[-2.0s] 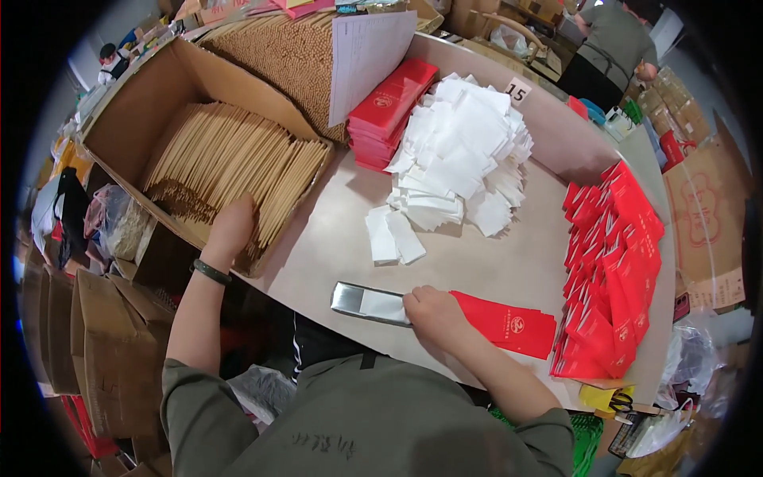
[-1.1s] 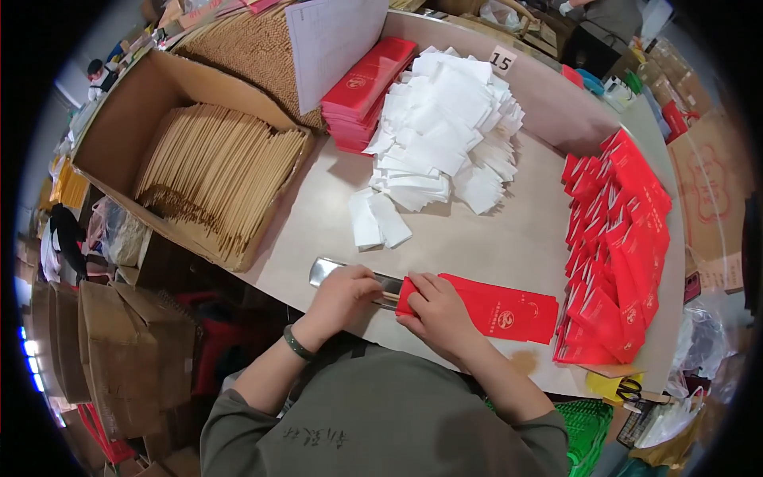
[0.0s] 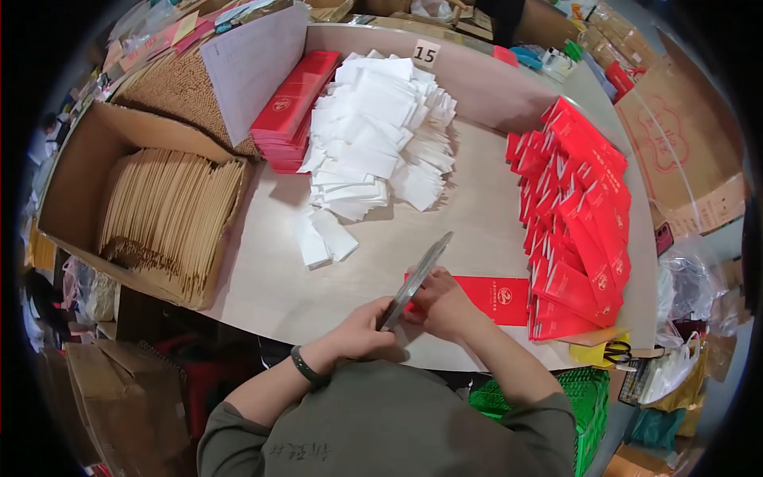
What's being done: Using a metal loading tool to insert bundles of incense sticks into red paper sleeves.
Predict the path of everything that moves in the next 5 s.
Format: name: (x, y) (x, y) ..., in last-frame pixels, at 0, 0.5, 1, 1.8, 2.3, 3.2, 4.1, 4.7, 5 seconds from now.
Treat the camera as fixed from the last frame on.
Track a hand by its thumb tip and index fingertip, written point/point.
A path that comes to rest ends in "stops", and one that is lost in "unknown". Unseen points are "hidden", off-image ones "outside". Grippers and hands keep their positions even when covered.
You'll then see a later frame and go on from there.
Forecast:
metal loading tool: (414, 283) (345, 303) (292, 303) (292, 303) (292, 303) (377, 265) (319, 303) stops
red paper sleeve: (483, 299) (470, 299) (454, 298) (455, 299) (450, 316) (597, 272) stops
red paper sleeve: hidden hidden hidden hidden (477, 292) (473, 299) (448, 301) stops
folded white napkin: hidden (333, 235) (335, 231) (339, 301) hidden hidden hidden hidden hidden
folded white napkin: hidden hidden hidden hidden (340, 237) (340, 237) (343, 238) (342, 305) (353, 303)
pair of wooden sticks: hidden hidden hidden hidden hidden hidden hidden (251, 280) (336, 304)
left hand: (390, 339)/(400, 307) (333, 332)/(331, 288) (197, 243)/(191, 238) (273, 307)/(273, 306) (372, 302)/(372, 286) (369, 311)/(359, 287) (192, 251)/(188, 250) (230, 281)/(238, 281) (311, 309)/(305, 304)
right hand: (407, 322)/(410, 299) (395, 298)/(405, 300) (352, 244)/(362, 246) (380, 322)/(389, 308) (375, 318)/(381, 299) (406, 303)/(424, 303) (360, 246)/(369, 245) (383, 313)/(388, 303) (377, 326)/(385, 310)

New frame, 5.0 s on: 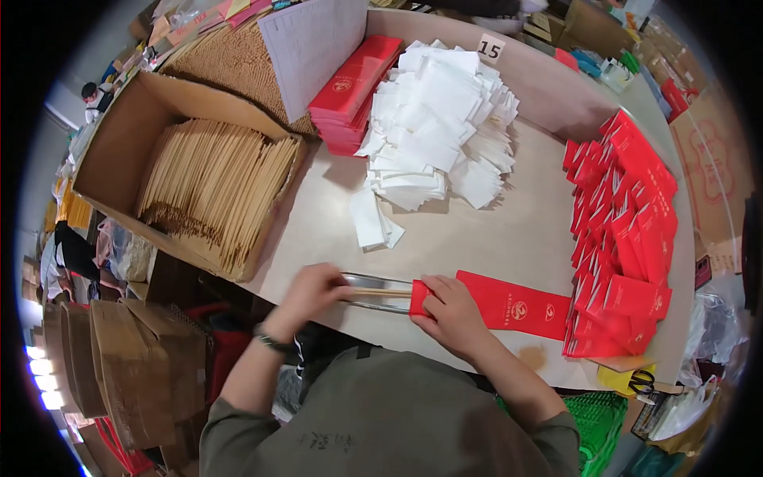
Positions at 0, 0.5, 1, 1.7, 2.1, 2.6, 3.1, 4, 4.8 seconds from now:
metal loading tool: (376, 292) (376, 292) (390, 247) (399, 293) (379, 292) (379, 292) (379, 292) (401, 274) (412, 283)
red paper sleeve: (486, 305) (489, 311) (641, 250) (638, 285) (638, 285) (638, 285) (638, 285) hidden hidden
red paper sleeve: hidden hidden (508, 303) (515, 303) (491, 299) (491, 299) (492, 296) (567, 280) (643, 285)
folded white napkin: hidden hidden hidden (365, 220) (365, 220) (373, 269) (394, 290) hidden hidden
left hand: (353, 294)/(348, 288) (416, 306)/(412, 280) (379, 302)/(374, 282) (385, 318)/(387, 272) (285, 240)/(273, 218) (232, 219)/(230, 219) (348, 290)/(350, 285) (370, 291)/(357, 268) (385, 312)/(381, 273)
right hand: (417, 320)/(428, 306) (419, 314)/(422, 293) (551, 255)/(562, 245) (452, 292)/(460, 298) (401, 255)/(416, 260) (407, 269)/(406, 267) (422, 311)/(431, 297) (462, 281)/(469, 280) (450, 291)/(463, 296)

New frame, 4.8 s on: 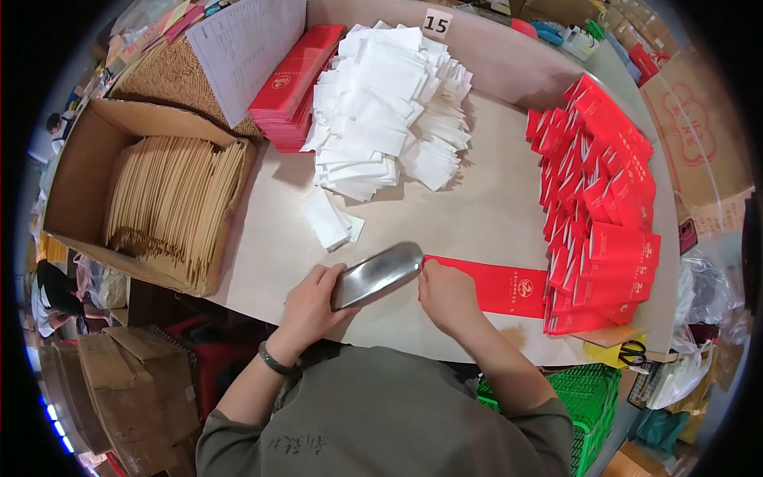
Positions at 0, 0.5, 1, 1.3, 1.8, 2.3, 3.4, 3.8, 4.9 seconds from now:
metal loading tool: (372, 278) (352, 290) (282, 294) (282, 294) (282, 294) (282, 294) (349, 281) (336, 297) (340, 301)
red paper sleeve: (489, 286) (460, 283) (434, 282) (434, 282) (435, 285) (443, 304) (621, 251) stops
red paper sleeve: hidden hidden hidden hidden hidden hidden (471, 285) (461, 281) (459, 275)
folded white napkin: (325, 221) (325, 221) (333, 219) (313, 262) (331, 292) hidden hidden hidden hidden
folded white napkin: hidden hidden hidden hidden hidden (332, 219) (332, 219) (332, 219) (348, 297)
left hand: (351, 309)/(342, 270) (347, 311)/(342, 268) (200, 240)/(197, 239) (190, 237)/(190, 230) (270, 298)/(270, 294) (363, 303)/(352, 278) (339, 303)/(326, 271) (354, 322)/(355, 274) (174, 248)/(172, 239)
right hand: (417, 280)/(431, 283) (437, 277)/(446, 272) (346, 231)/(357, 229) (345, 262)/(345, 261) (373, 314)/(381, 299) (370, 313)/(371, 291) (396, 288)/(409, 289) (386, 287)/(399, 290) (378, 300)/(377, 292)

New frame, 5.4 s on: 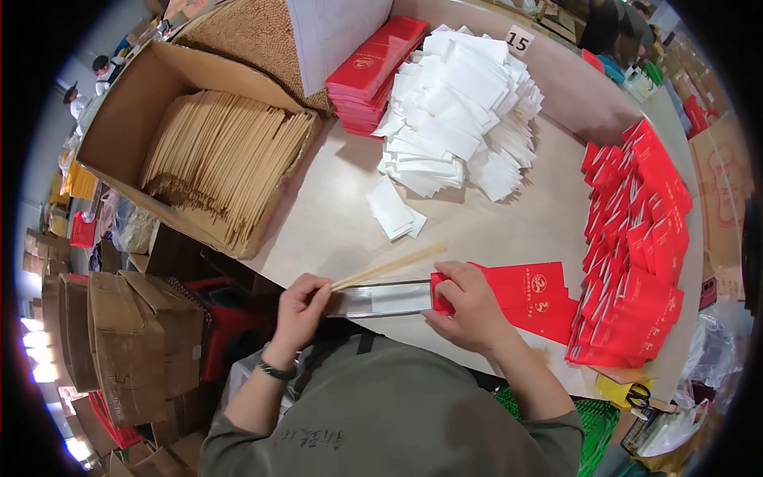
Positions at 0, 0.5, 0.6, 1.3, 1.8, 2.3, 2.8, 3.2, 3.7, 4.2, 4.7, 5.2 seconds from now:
metal loading tool: (379, 299) (379, 299) (379, 299) (379, 299) (389, 212) (349, 264) (399, 306) (380, 286) (337, 297) (335, 332) (349, 302) (336, 296)
red paper sleeve: (501, 287) (515, 289) (516, 290) (509, 315) (648, 279) (660, 269) hidden hidden hidden hidden hidden hidden
red paper sleeve: hidden hidden hidden hidden (524, 304) (448, 325) (461, 318) (431, 316) (442, 331) (440, 326) (456, 315) (457, 311)
thin stack of red paper sleeves: (531, 310) (531, 310) (531, 310) (531, 310) (531, 310) (480, 337) (464, 324) (432, 323) (439, 339) (446, 328) stops
left hand: (327, 290)/(330, 290) (343, 264)/(339, 263) (334, 264)/(332, 263) (436, 290)/(437, 267) (383, 264)/(358, 252) (361, 316)/(362, 286) (395, 347)/(372, 323) (378, 339)/(362, 308) (342, 341)/(337, 319) (313, 360)/(305, 324) (328, 279)/(327, 245) (250, 199)/(248, 199)
right hand: (432, 310)/(443, 298) (442, 310)/(457, 297) (446, 309)/(463, 297) (438, 307)/(449, 292) (559, 226)/(567, 219) (395, 329)/(411, 312) (516, 323)/(543, 309) (449, 331)/(476, 310) (378, 350)/(388, 335) (369, 331)/(381, 332) (403, 269)/(413, 271) (410, 211)/(413, 210)

